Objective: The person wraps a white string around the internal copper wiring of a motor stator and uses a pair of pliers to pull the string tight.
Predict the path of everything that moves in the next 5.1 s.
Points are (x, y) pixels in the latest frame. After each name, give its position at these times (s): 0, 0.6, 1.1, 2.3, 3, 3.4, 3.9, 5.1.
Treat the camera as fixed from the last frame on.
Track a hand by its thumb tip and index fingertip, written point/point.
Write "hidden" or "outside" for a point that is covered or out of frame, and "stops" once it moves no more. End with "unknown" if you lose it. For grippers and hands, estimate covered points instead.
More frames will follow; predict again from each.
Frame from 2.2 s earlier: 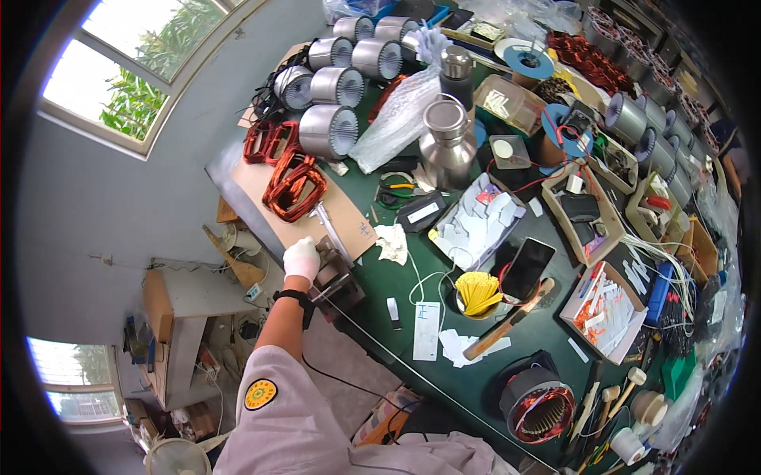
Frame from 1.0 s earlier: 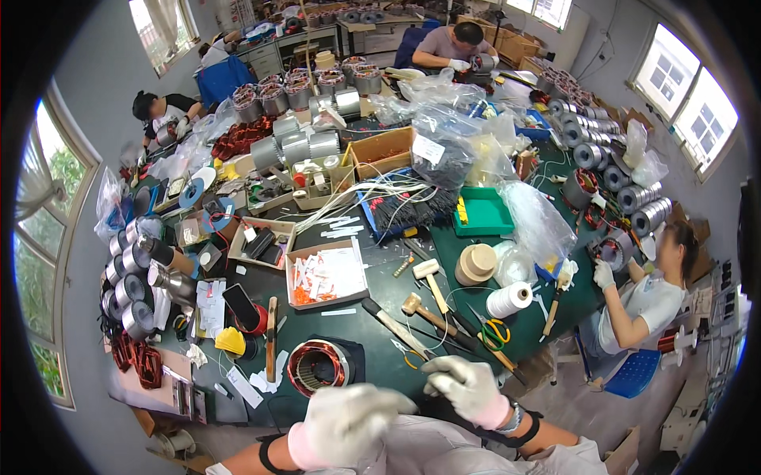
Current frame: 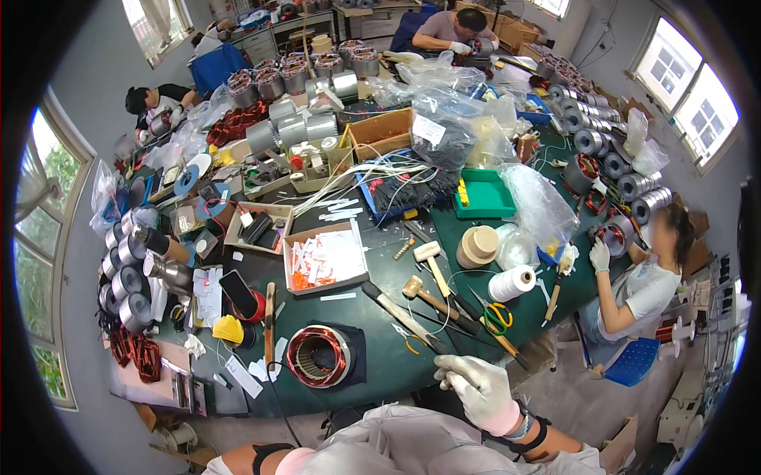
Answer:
white string: hidden (423, 378) (418, 378) (399, 357) (429, 353) (434, 349) hidden hidden
left hand: outside (408, 386)/(413, 370) (402, 386)/(407, 371) (354, 382)/(357, 374) (277, 238)/(275, 231) (288, 233)/(283, 230) (270, 284)/(268, 276) (339, 383)/(330, 371)
right hand: (450, 377)/(438, 359) (434, 384)/(433, 374) (430, 383)/(426, 374) (452, 352)/(442, 345) (480, 331)/(473, 332) (454, 337)/(449, 347) (376, 323)/(375, 316) (355, 418)/(326, 412)

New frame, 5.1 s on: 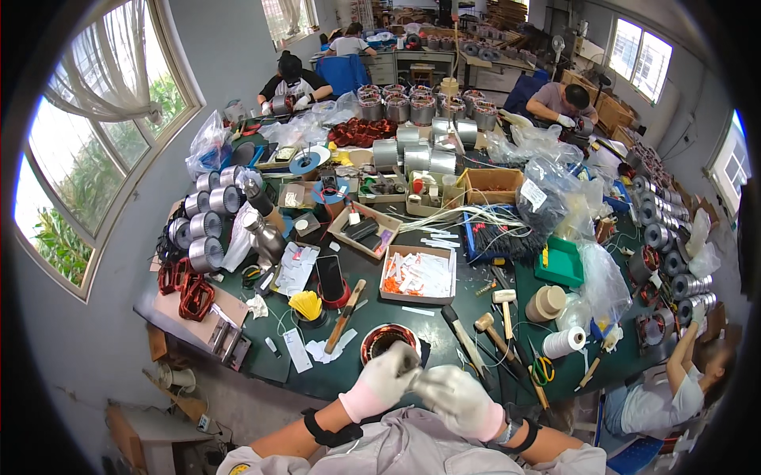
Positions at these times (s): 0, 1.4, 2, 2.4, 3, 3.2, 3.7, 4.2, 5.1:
white string: hidden (428, 380) (413, 383) (412, 385) (410, 377) (409, 385) (408, 402) (405, 417) (400, 407)
left hand: (418, 370)/(413, 358) (349, 348)/(349, 337) (328, 387)/(331, 380) (342, 456)/(342, 451) (318, 444)/(320, 438) (328, 400)/(330, 388) (392, 366)/(395, 356) (383, 366)/(389, 360) (392, 347)/(394, 336)
right hand: (429, 398)/(411, 385) (455, 363)/(450, 364) (444, 388)/(441, 379) (443, 389)/(440, 386) (438, 377)/(434, 371) (438, 382)/(434, 371) (434, 386)/(433, 380) (410, 386)/(409, 380) (399, 379)/(405, 375)

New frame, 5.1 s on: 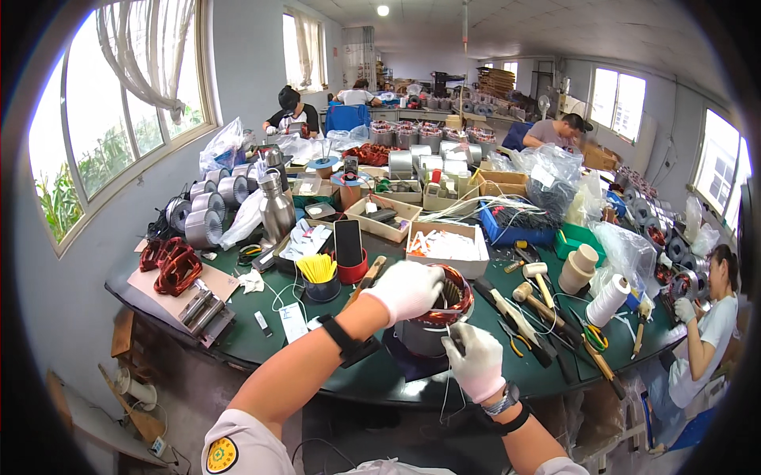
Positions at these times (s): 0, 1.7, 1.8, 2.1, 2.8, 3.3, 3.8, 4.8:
white string: (448, 386) (448, 396) (445, 399) (422, 391) (434, 371) (440, 366) (432, 365) (439, 338)
left hand: (437, 287)/(437, 281) (428, 358)/(416, 347) (430, 356)/(417, 348) (424, 352)/(417, 351) (421, 406)/(426, 399) (426, 429)/(436, 422) (417, 407)/(419, 404) (426, 351)/(433, 352)
right hand: (446, 341)/(454, 332) outside outside outside (427, 413)/(425, 389) (444, 397)/(436, 376) (442, 397)/(443, 374) (441, 385)/(445, 385)

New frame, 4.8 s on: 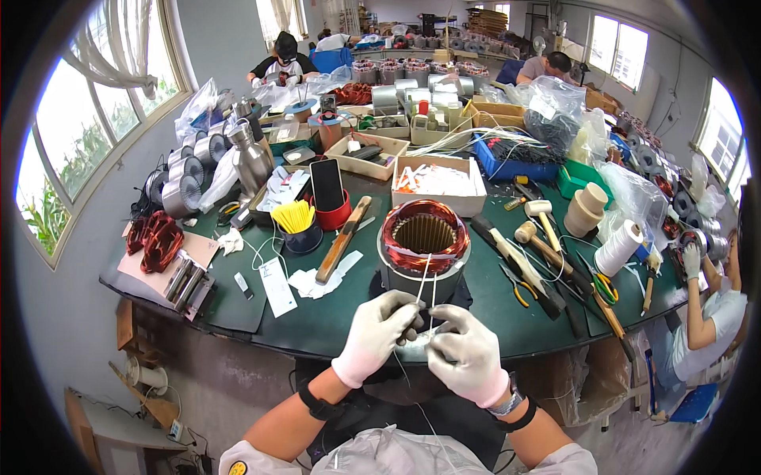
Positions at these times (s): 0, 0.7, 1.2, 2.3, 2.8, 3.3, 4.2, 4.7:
white string: (426, 291) (427, 288) (428, 285) (431, 291) (428, 311) (443, 305) (439, 312) (439, 314)
left hand: (412, 306)/(421, 307) (419, 304)/(423, 305) (421, 308)/(427, 305) (423, 313)/(430, 317) (429, 349)/(430, 356) (412, 279)/(428, 253) (408, 265)/(432, 253) (421, 270)/(433, 254)
right hand: (430, 348)/(435, 347) (441, 308)/(442, 299) (435, 312)/(435, 301) (428, 328)/(435, 324) (431, 368)/(437, 366) (463, 361)/(447, 359) (449, 269)/(441, 243) (453, 268)/(442, 241)

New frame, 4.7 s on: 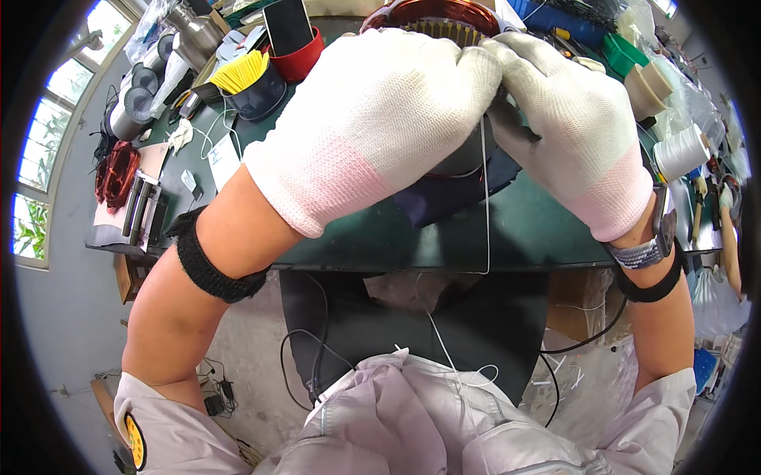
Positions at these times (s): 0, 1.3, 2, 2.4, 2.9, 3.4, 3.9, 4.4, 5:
white string: (485, 190) (500, 176) (504, 186) (501, 187) (498, 142) (502, 201) (506, 191) (503, 156) (502, 166)
motor stator with copper windings: (434, 77) (452, 75) (453, 76) (453, 75) (452, 78) (450, 79) (455, 78) (445, 69) (442, 66)
yellow-handled needle-nose pliers: hidden (593, 151) (520, 137) (519, 138) (510, 140) (518, 129) (580, 160) (590, 150) (601, 139)
left hand: (451, 103)/(474, 72) (447, 93)/(492, 63) (448, 91)/(498, 60) (451, 90)/(501, 61) (450, 82)/(497, 58) (447, 81)/(491, 56) (454, 94)/(496, 59) (445, 112)/(487, 71) (442, 110)/(480, 76)
right hand: (506, 108)/(489, 54) (587, 177)/(588, 181) (520, 163)/(538, 166) (526, 162)/(541, 172) (495, 162)/(516, 174) (503, 145)/(535, 177) (570, 183)/(581, 176) (518, 94)/(504, 68) (537, 138)/(536, 112)

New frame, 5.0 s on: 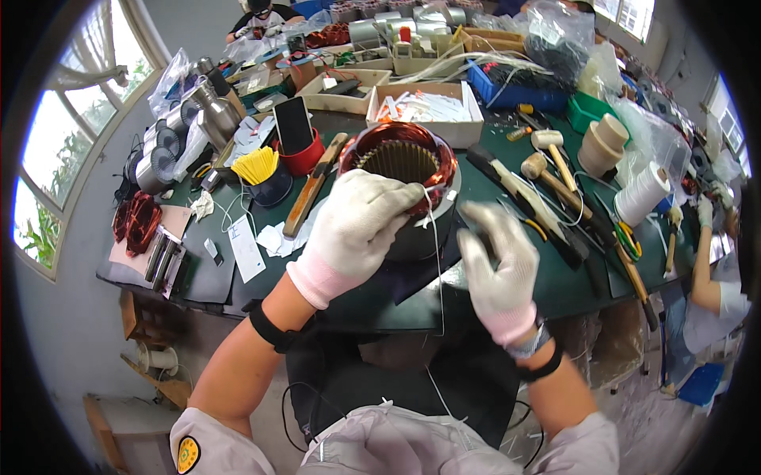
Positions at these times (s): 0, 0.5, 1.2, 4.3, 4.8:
white string: (438, 255) (446, 185) (439, 231) (442, 268) (519, 323)
motor stator with copper windings: (401, 182) (399, 181) (402, 178) (405, 182) (386, 188)
left hand: (397, 218)/(419, 194) (413, 229)/(418, 209) (417, 225)/(426, 197) (419, 228)/(423, 196) (418, 243)/(418, 227)
right hand: (465, 232)/(466, 211) (475, 216)/(443, 234) (473, 240)/(452, 262) (533, 311)/(529, 298) (630, 418)/(634, 412)

